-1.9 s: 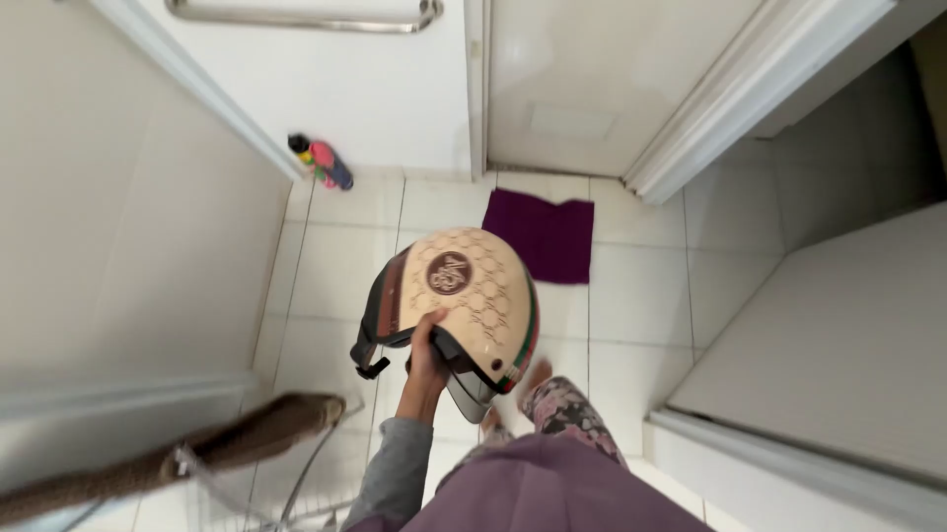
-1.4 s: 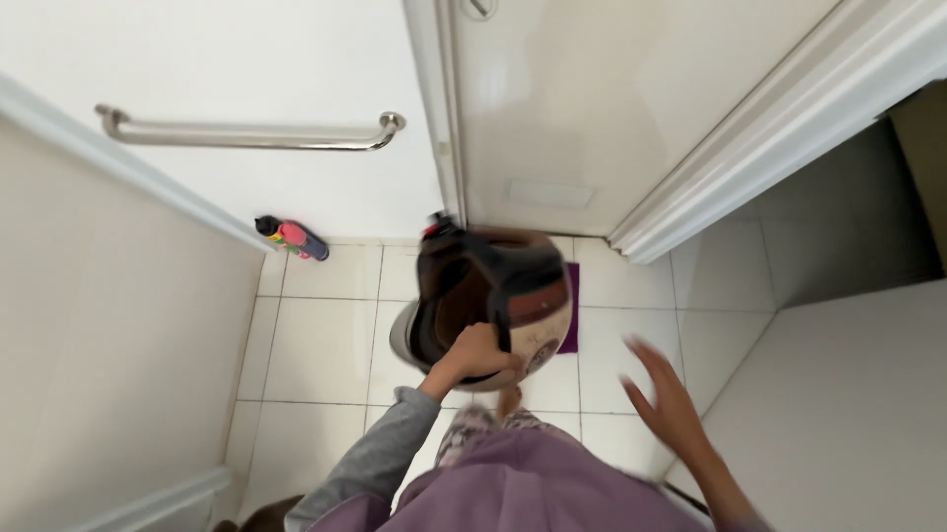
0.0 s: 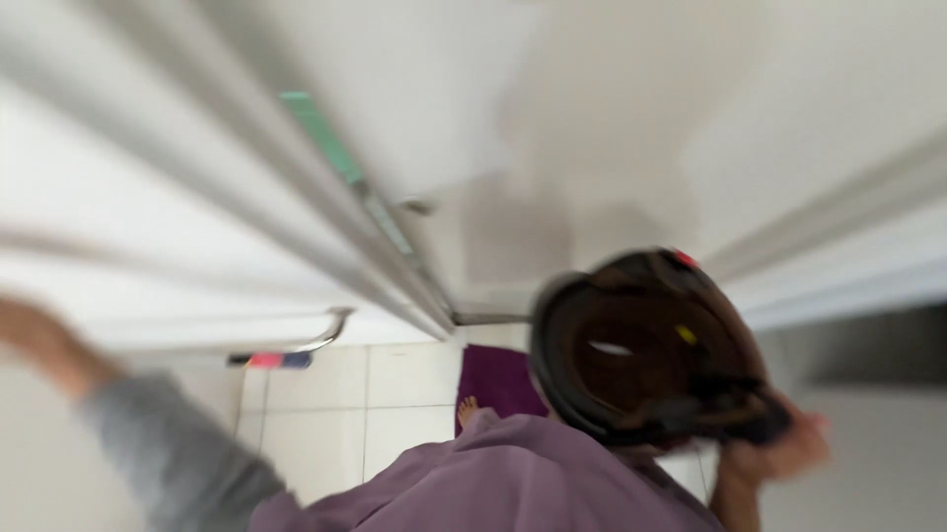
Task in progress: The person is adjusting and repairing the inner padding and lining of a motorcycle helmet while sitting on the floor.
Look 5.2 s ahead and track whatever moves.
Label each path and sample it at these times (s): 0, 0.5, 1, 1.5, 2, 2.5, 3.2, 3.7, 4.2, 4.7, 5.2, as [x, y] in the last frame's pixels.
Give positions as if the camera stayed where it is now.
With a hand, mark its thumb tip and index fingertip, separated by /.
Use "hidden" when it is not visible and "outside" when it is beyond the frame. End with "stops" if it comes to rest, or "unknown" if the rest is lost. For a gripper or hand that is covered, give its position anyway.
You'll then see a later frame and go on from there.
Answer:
cream motorcycle helmet with brown trim: [648, 352] [656, 376] [699, 372] [711, 358] [737, 363] [762, 375] [766, 385] [750, 378] [740, 380] [728, 378] [722, 372]
brown padded helmet liner: [627, 355] [644, 378] [679, 371] [699, 360] [725, 364] [765, 386] [766, 395] [751, 388] [749, 391] [722, 383] [712, 379]
off-white door with vent: [592, 148] [592, 148] [592, 148] [530, 165] [638, 126] [717, 136] stops
right hand: [770, 447]/[728, 428] [794, 443]/[778, 436] [875, 433]/[813, 419] outside/[835, 449] outside/[847, 486] outside/[849, 498] outside/[887, 517] outside/[884, 520] outside/[870, 524] outside/[851, 515] outside/[869, 519]

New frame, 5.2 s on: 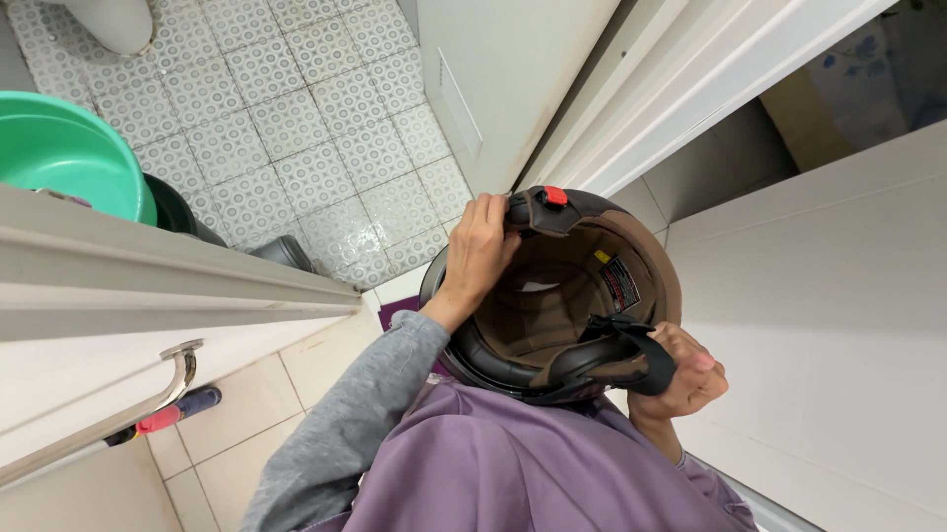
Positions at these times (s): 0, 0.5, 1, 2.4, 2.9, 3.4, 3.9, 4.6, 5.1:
cream motorcycle helmet with brown trim: [550, 293] [532, 299] [519, 298] [473, 264] [467, 267] [486, 252] [502, 260] [450, 269] [416, 260]
brown padded helmet liner: [545, 301] [526, 305] [516, 304] [514, 238] [516, 244] [522, 249] [519, 264] hidden hidden
left hand: [510, 234]/[506, 204] [518, 212]/[517, 183] [489, 169]/[478, 175] [441, 320]/[442, 262] [438, 327]/[453, 272] [462, 314]/[413, 252] [449, 333]/[412, 256] [441, 289]/[450, 253] [414, 246]/[416, 203]
right hand: [711, 359]/[661, 375] [707, 341]/[648, 356] [664, 312]/[637, 337] [488, 247]/[470, 247] [475, 289]/[469, 274] [471, 300]/[463, 283] [466, 324]/[463, 312] [457, 280]/[445, 265] [517, 296]/[509, 265]

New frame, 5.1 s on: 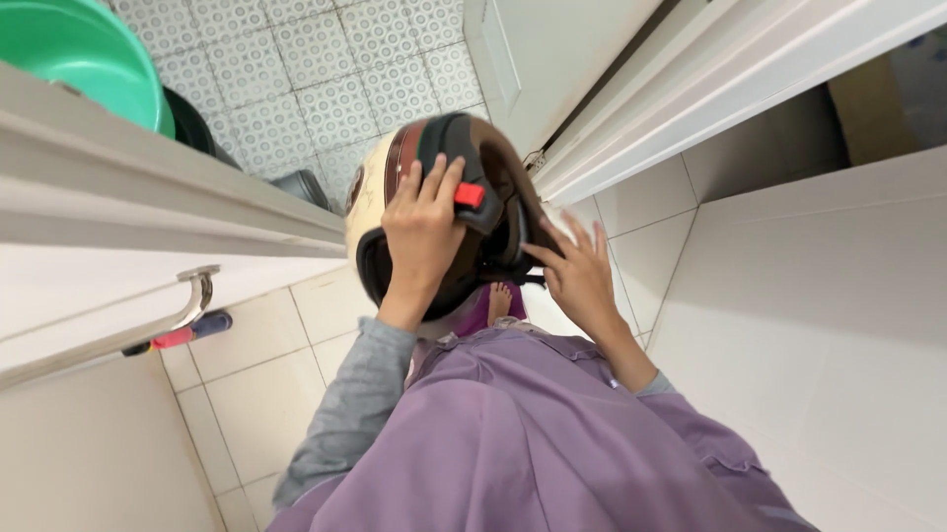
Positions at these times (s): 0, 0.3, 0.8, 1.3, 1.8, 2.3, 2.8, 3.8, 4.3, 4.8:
cream motorcycle helmet with brown trim: [447, 219] [455, 207] [475, 224] [503, 236] [492, 237] [499, 237] [504, 225] [504, 214] [506, 222] [512, 230]
brown padded helmet liner: hidden hidden [495, 250] [495, 245] [484, 233] [484, 225] [511, 216] stops
left hand: [445, 203]/[454, 156] [443, 192]/[452, 144] [456, 192]/[455, 145] [438, 172]/[432, 138] [419, 186]/[387, 136] [578, 259]/[562, 234] [509, 246]/[506, 216] [474, 260]/[478, 248] [492, 220]/[490, 212] [532, 250]/[523, 239]
right hand: [544, 267]/[540, 234] [542, 248]/[566, 253] [582, 204]/[638, 176] [629, 184]/[622, 192] [618, 191]/[618, 193] [599, 198]/[603, 204] [611, 192]/[622, 215] [594, 203]/[602, 222] [588, 209]/[597, 223] [589, 205]/[606, 229]

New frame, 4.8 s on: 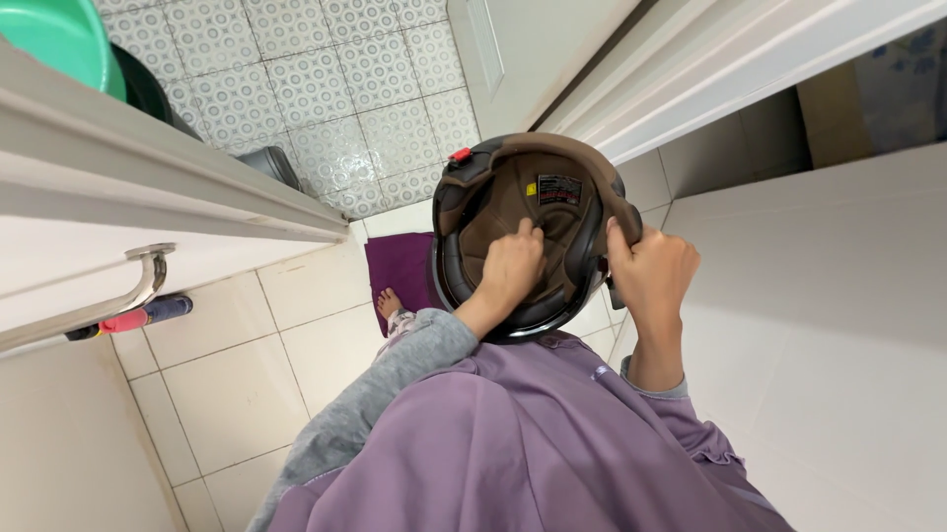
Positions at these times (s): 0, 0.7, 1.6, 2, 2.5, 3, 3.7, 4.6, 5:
cream motorcycle helmet with brown trim: [527, 236] [524, 232] [505, 241] [497, 252] [505, 261] [508, 258] [510, 250] [507, 259] [507, 258]
brown padded helmet liner: [527, 225] [521, 229] [505, 241] [497, 255] [524, 255] [524, 250] [533, 235] [522, 253] [513, 258]
left hand: [539, 255]/[532, 243] [447, 238]/[441, 223] [446, 205]/[437, 189] [447, 205]/[428, 199] [448, 213]/[440, 192] [450, 218]/[436, 197] [442, 214]/[429, 200] [435, 228]/[436, 187] [437, 226]/[435, 193]
right hand: [613, 219]/[626, 244] [613, 217]/[626, 245] [598, 225]/[607, 252] [600, 250]/[629, 238] [455, 264]/[443, 227] [449, 267]/[448, 246] [513, 296]/[501, 290] [513, 292]/[505, 291] [522, 285]/[520, 267]

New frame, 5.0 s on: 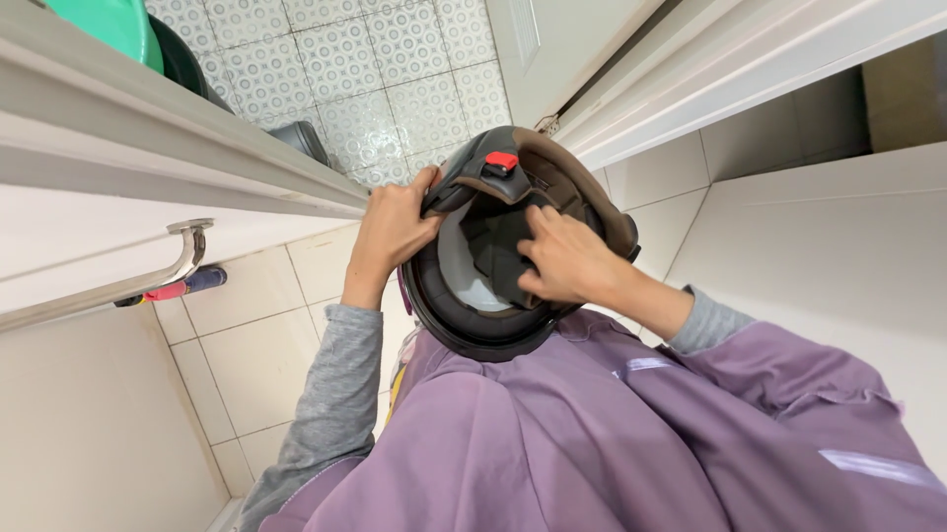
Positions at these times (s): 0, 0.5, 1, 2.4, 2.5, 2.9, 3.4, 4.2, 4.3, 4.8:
cream motorcycle helmet with brown trim: [512, 242] [509, 244] [498, 243] [501, 243] [505, 242] [501, 232] [502, 232] [498, 230] [495, 230] [489, 230]
brown padded helmet liner: [518, 242] [521, 226] [497, 238] [501, 249] [506, 246] [499, 239] [501, 236] stops
left hand: [439, 209]/[438, 174] [441, 208]/[435, 177] [433, 205]/[427, 182] [425, 215]/[423, 180] [427, 216]/[422, 179] [426, 214]/[417, 185] [430, 215]/[417, 184] [424, 220]/[409, 195] [423, 222]/[407, 191] [413, 225]/[395, 195]
right hand: [527, 270]/[525, 252] [531, 262]/[489, 228] [536, 270]/[518, 266] [508, 264]/[504, 247] [511, 216]/[507, 205] [478, 166]/[498, 146] [472, 161]/[475, 154] [515, 177]/[485, 156] [507, 168]/[491, 159] [500, 171]/[498, 160]

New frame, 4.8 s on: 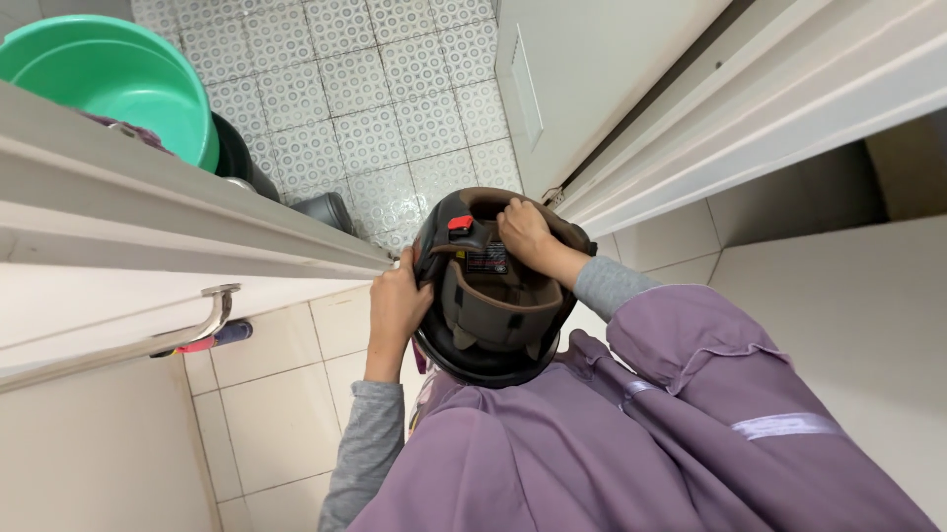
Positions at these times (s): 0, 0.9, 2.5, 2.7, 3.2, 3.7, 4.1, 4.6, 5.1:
cream motorcycle helmet with brown trim: [494, 287] [481, 271] [420, 247] [418, 239] [459, 205] [438, 194] [460, 186] [467, 200] [471, 201]
brown padded helmet liner: [500, 287] [480, 239] hidden hidden hidden [174, 136] [174, 136] hidden hidden
left hand: [425, 280]/[410, 252] [413, 278]/[395, 265] [400, 291]/[366, 298] [403, 272]/[362, 278] [412, 249]/[383, 244] [415, 276]/[407, 261] [412, 277]/[400, 246] [399, 265]/[352, 223] [404, 253]/[359, 209]
right hand: [507, 230]/[506, 220] [497, 166]/[508, 158] unknown

